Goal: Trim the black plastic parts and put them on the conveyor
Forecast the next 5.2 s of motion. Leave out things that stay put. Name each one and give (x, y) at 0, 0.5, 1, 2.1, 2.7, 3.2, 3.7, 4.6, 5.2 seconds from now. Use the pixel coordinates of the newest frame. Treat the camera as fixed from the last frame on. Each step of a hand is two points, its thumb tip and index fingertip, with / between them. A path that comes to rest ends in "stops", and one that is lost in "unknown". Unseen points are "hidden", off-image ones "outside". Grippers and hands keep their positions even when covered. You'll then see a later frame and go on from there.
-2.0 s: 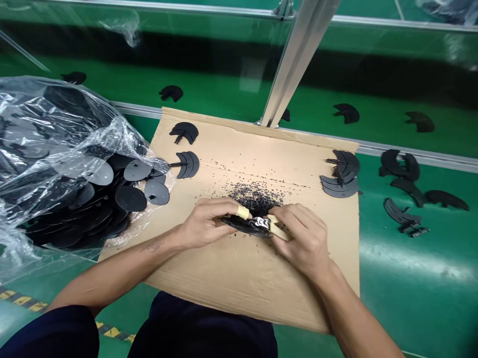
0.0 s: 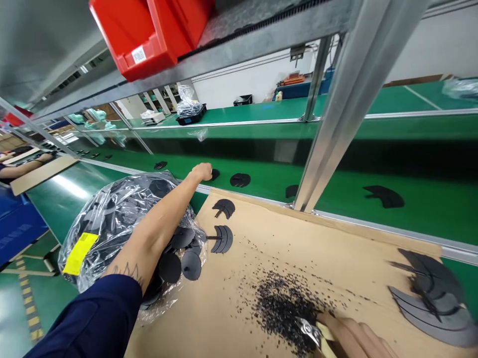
black crescent plastic part: (214, 174) (244, 198) (291, 336) (318, 346) (304, 357) (302, 354) outside outside outside
black plastic disc: (191, 265) (191, 265) (184, 272) (250, 297) (261, 329) (263, 335) (268, 342) (254, 352) outside
left hand: (220, 171)/(217, 167) (222, 204)/(229, 201) (191, 260)/(192, 263) (246, 314)/(256, 276) (268, 335)/(270, 323) (266, 336)/(273, 308) (270, 340)/(278, 314) outside/(282, 342) outside/(283, 356)

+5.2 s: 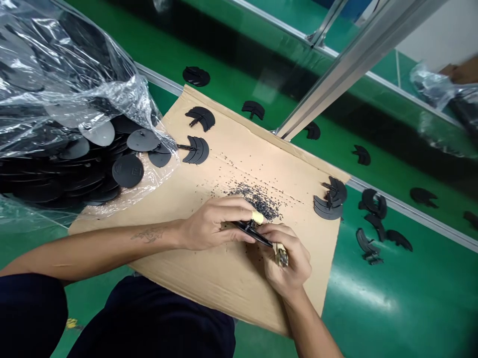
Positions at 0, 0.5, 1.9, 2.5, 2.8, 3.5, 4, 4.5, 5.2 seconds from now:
yellow-handled cutters: (281, 256) (274, 251) (279, 247) (277, 235) (274, 235) (279, 231) (281, 231) (289, 234) (274, 235)
black crescent plastic part: (255, 235) (247, 240) (249, 241) (249, 225) (248, 229) (245, 232) (256, 212) (253, 227) (257, 236)
black plastic disc: (243, 227) (237, 235) (241, 238) (241, 221) (241, 225) (238, 229) (246, 206) (244, 220) (247, 228)
left hand: (257, 238)/(266, 223) (258, 244)/(260, 232) (254, 227)/(251, 234) (252, 227)/(259, 219) (250, 227)/(258, 223) (254, 236)/(262, 228) (248, 208)/(246, 196) (247, 219)/(259, 217) (250, 228)/(261, 225)
right hand: (259, 237)/(263, 238) (257, 237)/(258, 235) (257, 235)/(261, 237) (271, 226)/(267, 218) (269, 227)/(263, 218) (273, 225)/(269, 218) (264, 224)/(267, 220) (280, 226)/(277, 222) (277, 226)/(270, 219)

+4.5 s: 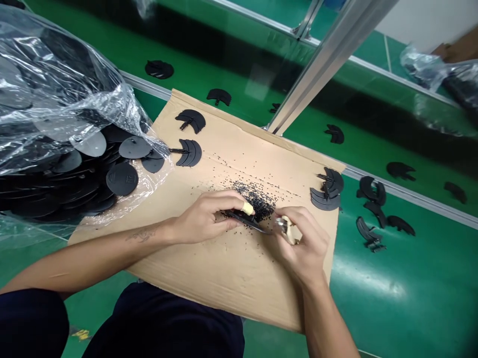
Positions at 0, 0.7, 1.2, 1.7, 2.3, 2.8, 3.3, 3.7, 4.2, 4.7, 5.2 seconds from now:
yellow-handled cutters: (285, 228) (271, 230) (268, 222) (279, 218) (271, 220) (289, 228) (285, 227) (291, 223) (291, 222) (284, 221) (280, 224)
black crescent plastic part: (248, 223) (252, 232) (248, 221) (255, 148) (234, 99) stops
black plastic disc: (238, 217) (242, 225) (238, 218) (245, 146) (231, 98) stops
black crescent plastic part: (219, 95) (219, 95) (219, 95) (219, 95) (225, 94) (278, 151) (278, 239) (284, 240) (275, 236) (254, 227) (254, 228)
black plastic disc: (134, 147) (134, 147) (134, 147) (134, 147) hidden hidden (156, 155) (143, 127) (254, 212) (246, 215) (244, 216)
left hand: (242, 215)/(254, 213) (246, 225)/(255, 220) (245, 224)/(257, 217) (242, 120)/(253, 135) (235, 89)/(230, 80) (248, 147)/(254, 145) (155, 153)/(163, 159) (147, 134)/(141, 137) (249, 209)/(250, 194) (244, 216)/(252, 203) (242, 215)/(256, 198)
right hand: (276, 220)/(272, 216) (273, 221)/(266, 215) (272, 218)/(266, 204) (282, 215)/(278, 203) (279, 220)/(274, 212) (289, 221)/(290, 199) (272, 221)/(269, 217) (275, 215)/(274, 215) (270, 216)/(273, 216) (261, 216)/(265, 218) (259, 217)/(263, 216)

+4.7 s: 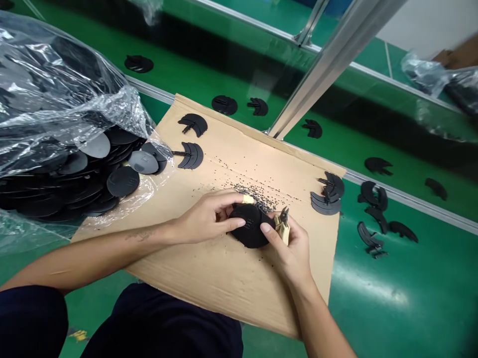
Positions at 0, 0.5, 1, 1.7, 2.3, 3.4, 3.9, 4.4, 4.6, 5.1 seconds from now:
yellow-handled cutters: (283, 226) (279, 228) (279, 229) (280, 233) (267, 240) (271, 248) (278, 250) (264, 255) (260, 259) (275, 252)
black crescent plastic part: (252, 231) (251, 231) (251, 232) (250, 228) (248, 230) (250, 235) (243, 238) (229, 250) (227, 254) (241, 237)
black plastic disc: (245, 219) (243, 220) (243, 220) (242, 221) (239, 229) (240, 229) (236, 234) (232, 245) (229, 248) (237, 233)
left hand: (244, 219)/(251, 206) (241, 219)/(256, 202) (241, 219)/(258, 206) (240, 220)/(246, 218) (242, 227)/(252, 225) (247, 234)/(255, 225) (246, 228)/(251, 230) (243, 243)/(243, 243) (248, 247)/(247, 246) (250, 254)/(252, 231)
right hand: (261, 220)/(264, 221) (258, 220)/(262, 220) (257, 221)/(262, 221) (258, 223)/(261, 222) (255, 231)/(252, 228) (254, 236)/(254, 234) (255, 237)/(256, 239) (249, 245)/(246, 246) (249, 245)/(244, 247) (257, 239)/(255, 237)

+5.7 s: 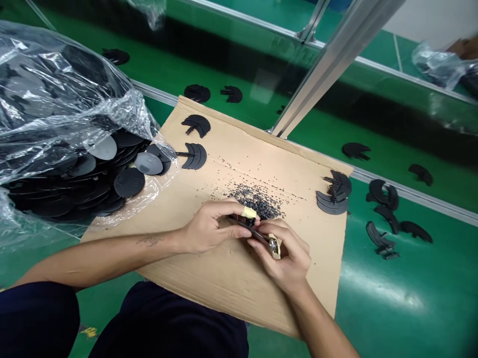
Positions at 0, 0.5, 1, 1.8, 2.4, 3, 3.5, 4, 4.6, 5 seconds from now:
yellow-handled cutters: (274, 246) (277, 240) (276, 235) (279, 243) (278, 251) (275, 252) (283, 249) (273, 249) (263, 247) (279, 260)
black crescent plastic part: (254, 234) (255, 230) (250, 228) (254, 227) (248, 237) (246, 239) (248, 234) (238, 255) (233, 252) (239, 246)
black plastic disc: (243, 224) (244, 222) (242, 219) (242, 220) (238, 230) (236, 234) (243, 229) (243, 251) (238, 248) (247, 243)
left hand: (254, 232)/(256, 219) (250, 226)/(255, 209) (247, 215)/(251, 202) (248, 224)/(256, 196) (255, 241)/(260, 224) (254, 244)/(260, 230) (247, 230)/(258, 217) (251, 245)/(251, 245) (244, 245)/(246, 250) (247, 244)/(251, 235)
right hand: (250, 238)/(257, 229) (250, 235)/(260, 229) (253, 229)/(260, 230) (257, 230)/(261, 231) (258, 239)/(257, 237) (255, 239)/(254, 238) (262, 234)/(261, 235) (253, 246)/(254, 241) (251, 240)/(249, 238) (259, 243)/(258, 243)

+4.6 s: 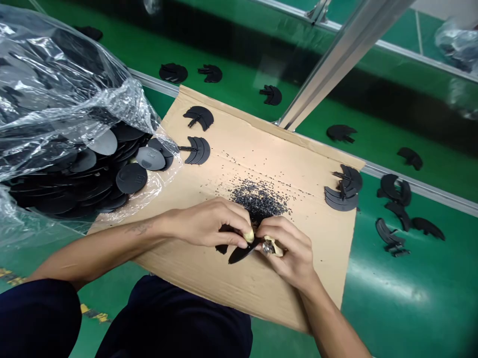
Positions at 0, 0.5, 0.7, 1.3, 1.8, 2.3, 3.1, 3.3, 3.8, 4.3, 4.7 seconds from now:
yellow-handled cutters: (270, 247) (287, 260) (277, 258) (279, 256) (284, 254) (281, 258) (272, 266) (273, 260) (302, 237) (323, 223) (319, 222)
black plastic disc: (245, 248) (253, 243) (246, 247) (247, 248) (248, 243) (246, 247) (245, 249) (245, 242) (267, 239) (297, 219) (295, 217)
left hand: (250, 244)/(253, 250) (254, 244)/(258, 234) (250, 246)/(254, 241) (251, 243)/(258, 243) (252, 237)/(258, 236) (252, 243)/(256, 241) (253, 245)/(254, 245) (253, 244)/(253, 239) (251, 258)/(257, 237) (257, 248)/(259, 224) (251, 218)/(258, 221)
right hand: (257, 239)/(256, 238) (266, 242)/(266, 244) (259, 245)/(256, 245) (262, 242)/(255, 243) (257, 245)/(257, 243) (258, 246)/(257, 248) (262, 247)/(251, 249) (261, 243)/(253, 241) (280, 231)/(279, 232) (305, 213)/(301, 218) (302, 212)/(302, 217)

